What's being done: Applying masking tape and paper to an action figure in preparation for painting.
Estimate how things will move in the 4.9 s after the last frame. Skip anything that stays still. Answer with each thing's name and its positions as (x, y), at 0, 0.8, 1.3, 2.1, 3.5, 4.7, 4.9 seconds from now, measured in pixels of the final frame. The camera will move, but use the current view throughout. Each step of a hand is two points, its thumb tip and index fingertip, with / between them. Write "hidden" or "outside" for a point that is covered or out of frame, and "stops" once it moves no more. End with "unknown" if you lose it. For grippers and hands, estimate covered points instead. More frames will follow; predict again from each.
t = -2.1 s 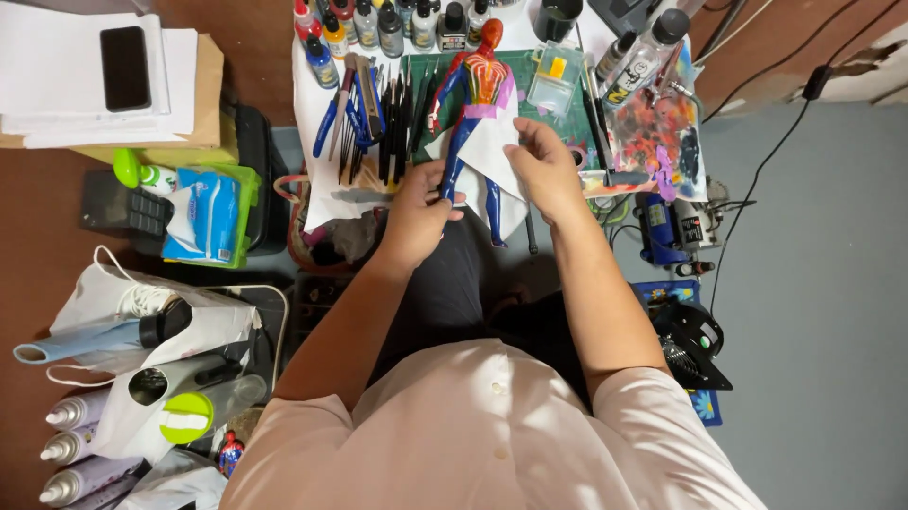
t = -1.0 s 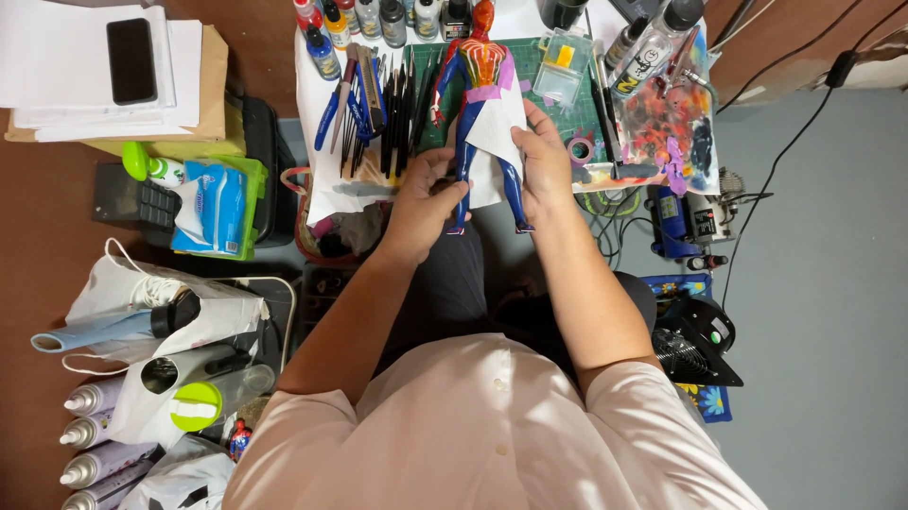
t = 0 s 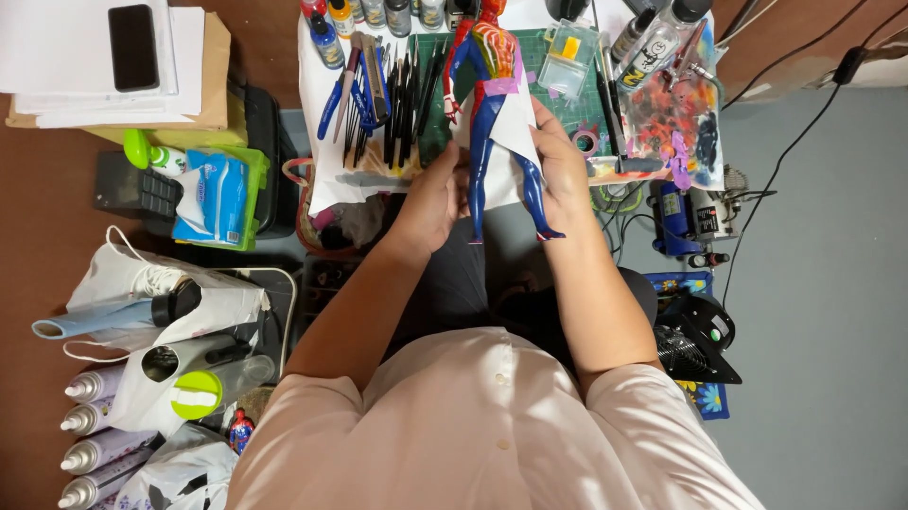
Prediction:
Spider-Man action figure: (497, 93) (490, 97) (493, 93) (477, 92) (479, 101) stops
purple masking tape roll: (586, 140) (586, 140) (586, 140) (582, 140) (575, 252) (605, 250) (627, 229)
white masking paper sheet: (514, 127) (506, 129) (508, 121) (493, 119) stops
left hand: (452, 141)/(477, 163) (463, 146)/(454, 158) (481, 161)/(463, 119) (457, 153)/(451, 113) (579, 282)/(581, 251) (604, 254)/(587, 255) (626, 227)/(614, 225)
right hand: (517, 131)/(518, 98) (523, 129)/(532, 100) (527, 125)/(536, 96) (584, 159)/(589, 142) (603, 239)/(602, 245) (609, 348)/(610, 351) (644, 321)/(641, 321)

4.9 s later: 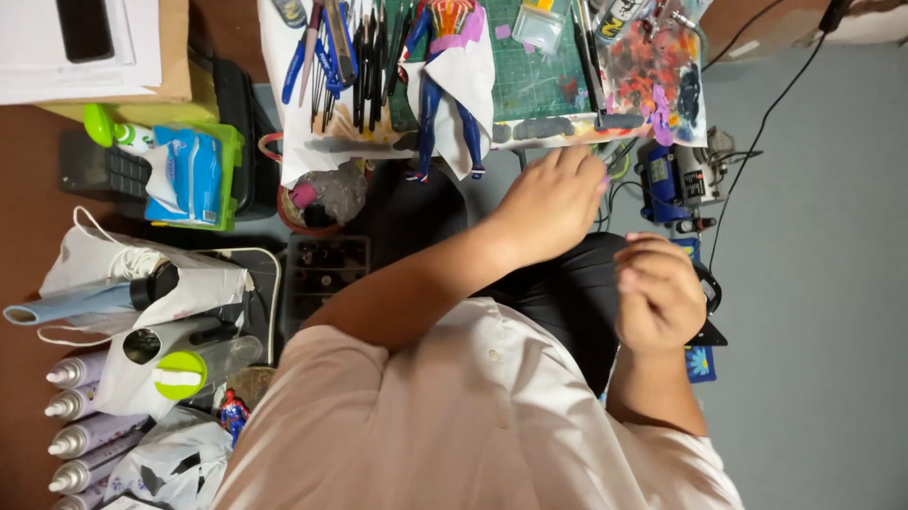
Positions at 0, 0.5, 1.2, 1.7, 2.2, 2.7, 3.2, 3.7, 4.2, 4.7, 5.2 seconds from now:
purple masking tape roll: (603, 184) (583, 138) (560, 84) stops
white masking paper sheet: (465, 78) (465, 78) (459, 78) (450, 75) (455, 77) (457, 87) (454, 94) (449, 94) (451, 93) (451, 96) (452, 88)
left hand: (602, 182)/(590, 181) (566, 115)/(590, 69) (414, 78)/(396, 105) (413, 62)/(408, 80) (420, 63)/(410, 78) (434, 65)/(433, 60) (412, 61)/(428, 44) (402, 45)/(420, 34) (399, 59)/(416, 54) (429, 72)/(437, 74) (430, 104)/(447, 87)
right hand: (619, 275)/(617, 275) (658, 279)/(697, 251) (483, 117)/(513, 46) (452, 114)/(469, 26) (466, 115)/(466, 31) (468, 125)/(470, 51) (465, 132)/(467, 59) (462, 135)/(460, 62) (466, 133)/(464, 61) (462, 136)/(460, 66) (457, 126)/(465, 53)

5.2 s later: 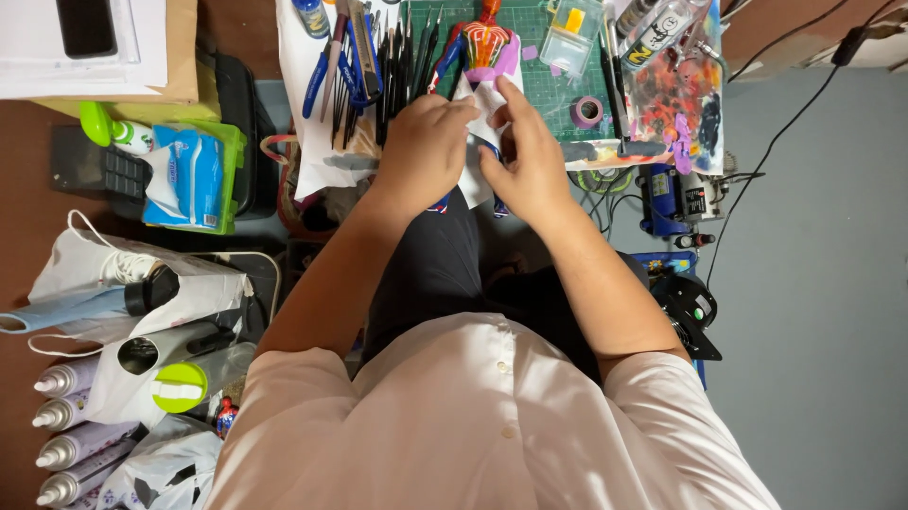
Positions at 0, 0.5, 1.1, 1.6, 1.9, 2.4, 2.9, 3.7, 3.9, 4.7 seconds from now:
Spider-Man action figure: (481, 78) (476, 76) (464, 84) (462, 89) (466, 92) (468, 91) (472, 99) (466, 83) (464, 81) (475, 72)
strip of purple masking tape: hidden (510, 57) (466, 79) (460, 81) (463, 83) (470, 87) stops
left hand: (458, 128)/(477, 111) (466, 144)/(477, 117) (473, 150)/(471, 124) (474, 149)/(474, 123) (475, 148)/(474, 120) (474, 148)/(472, 122) (475, 147)/(474, 122) (473, 149)/(475, 120) (470, 147)/(471, 124) (456, 124)/(471, 80)
right hand: (486, 151)/(502, 81) (525, 66)/(515, 60) (480, 69)/(463, 37) (480, 73)/(458, 50) (483, 71)/(456, 55) (465, 83)/(456, 64) (471, 82)/(459, 65) (478, 58)/(494, 28) (476, 60)/(488, 34) (472, 67)/(498, 43)

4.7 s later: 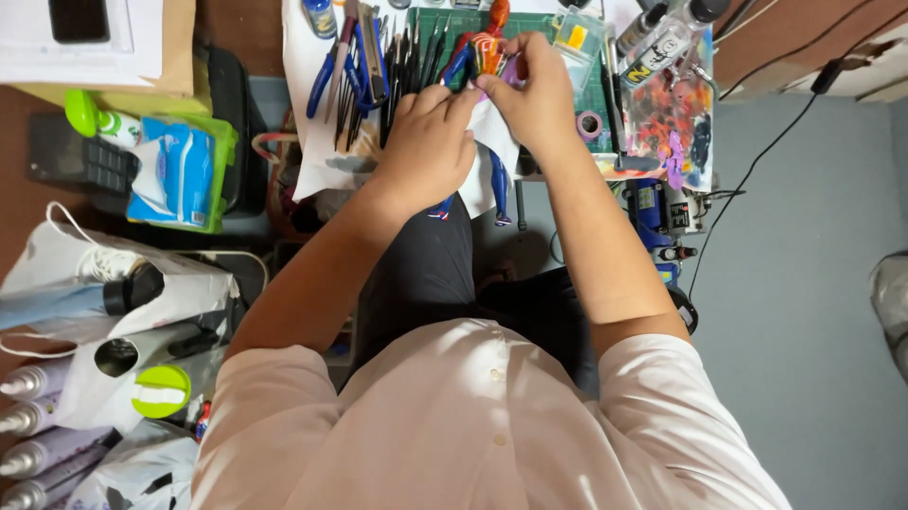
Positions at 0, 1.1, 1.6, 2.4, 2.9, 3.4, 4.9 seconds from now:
Spider-Man action figure: (485, 85) (503, 101) stops
purple masking tape roll: (589, 125) (604, 131) (601, 254) (593, 245) (596, 243) (602, 233) (598, 145)
white masking paper sheet: (492, 130) (512, 132) stops
left hand: (464, 135)/(480, 93) (482, 211)/(501, 204) (584, 256)/(589, 253) (602, 261)/(581, 247) (589, 251)/(567, 251) (598, 231)/(577, 235) (465, 185)/(448, 186)
right hand: (480, 79)/(507, 58) (599, 143)/(600, 140) (613, 291)/(625, 277) (629, 271)/(626, 276) (595, 258)/(601, 246) (594, 347)/(591, 352) (506, 199)/(542, 148)

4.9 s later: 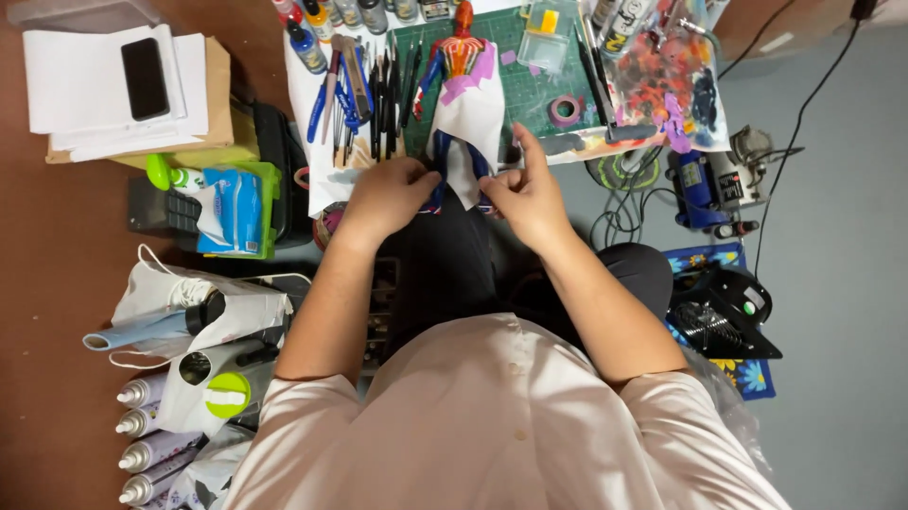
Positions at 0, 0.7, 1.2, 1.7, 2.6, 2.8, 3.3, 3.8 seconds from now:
Spider-Man action figure: (461, 93) (536, 117) (539, 176) (513, 222) (537, 269) (541, 270) (544, 274) (548, 278)
white masking paper sheet: (471, 120) (515, 158) (553, 232) (541, 279) (558, 332) stops
strip of purple masking tape: hidden (559, 180) (598, 213) (655, 263) (614, 246) (614, 242) (605, 240) (606, 236)
left hand: (439, 174)/(430, 179) (423, 190)/(413, 184) (552, 211)/(546, 153) (512, 250)/(524, 233) (528, 300)/(545, 274) (534, 305)/(547, 278) (537, 300)/(551, 271) (540, 301)/(552, 268)
right hand: (486, 184)/(519, 130) (513, 246)/(570, 174) (536, 279)/(598, 232) (639, 304)/(660, 258) (626, 240)/(634, 233) (631, 237)/(634, 229) (618, 234)/(624, 226) (618, 233)/(624, 228)

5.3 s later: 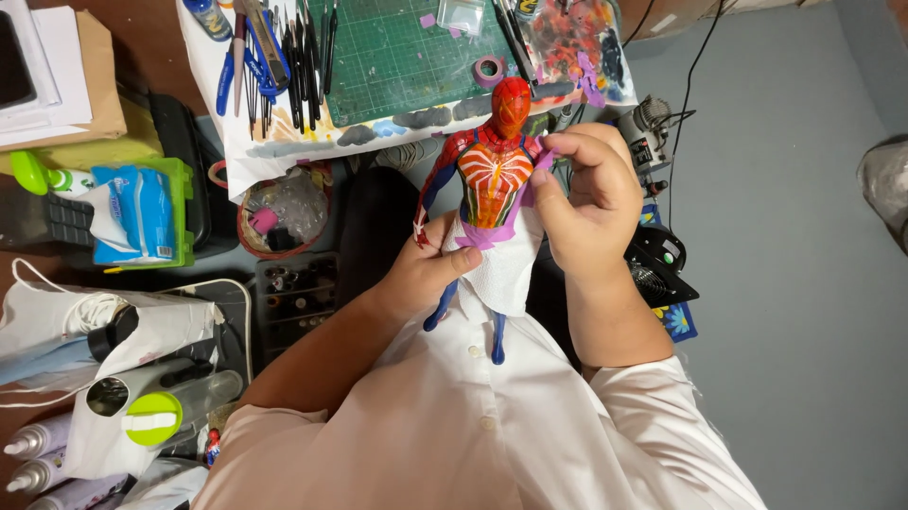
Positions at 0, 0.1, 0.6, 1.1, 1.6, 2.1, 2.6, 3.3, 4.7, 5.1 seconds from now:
Spider-Man action figure: (491, 215) (491, 215) (494, 221) (495, 221) (496, 222) (491, 221) (500, 227) (499, 230) (477, 207) (460, 198)
white masking paper sheet: (505, 269) (505, 269) (505, 273) (506, 273) (506, 275) (503, 274) (506, 282) (506, 284) (499, 264) (485, 257)
strip of purple masking tape: (545, 160) (544, 161) hidden hidden hidden (542, 160) (557, 171) (554, 174) (522, 149) (501, 136)
left hand: (481, 246)/(490, 218) (483, 246)/(491, 218) (488, 252)/(496, 221) (486, 257)/(497, 225) (488, 259)/(498, 229) (486, 249)/(495, 224) (491, 261)/(498, 239) (490, 266)/(501, 227) (478, 241)/(483, 206) (443, 219)/(470, 194)
right hand: (539, 163)/(558, 136) (537, 162)/(567, 118) (548, 159)/(555, 152) (545, 157)/(566, 107) (544, 144)/(548, 103) (545, 170)/(573, 130) (551, 181)/(569, 137) (571, 166)/(609, 131) (503, 182)/(539, 128) (512, 192)/(509, 149)

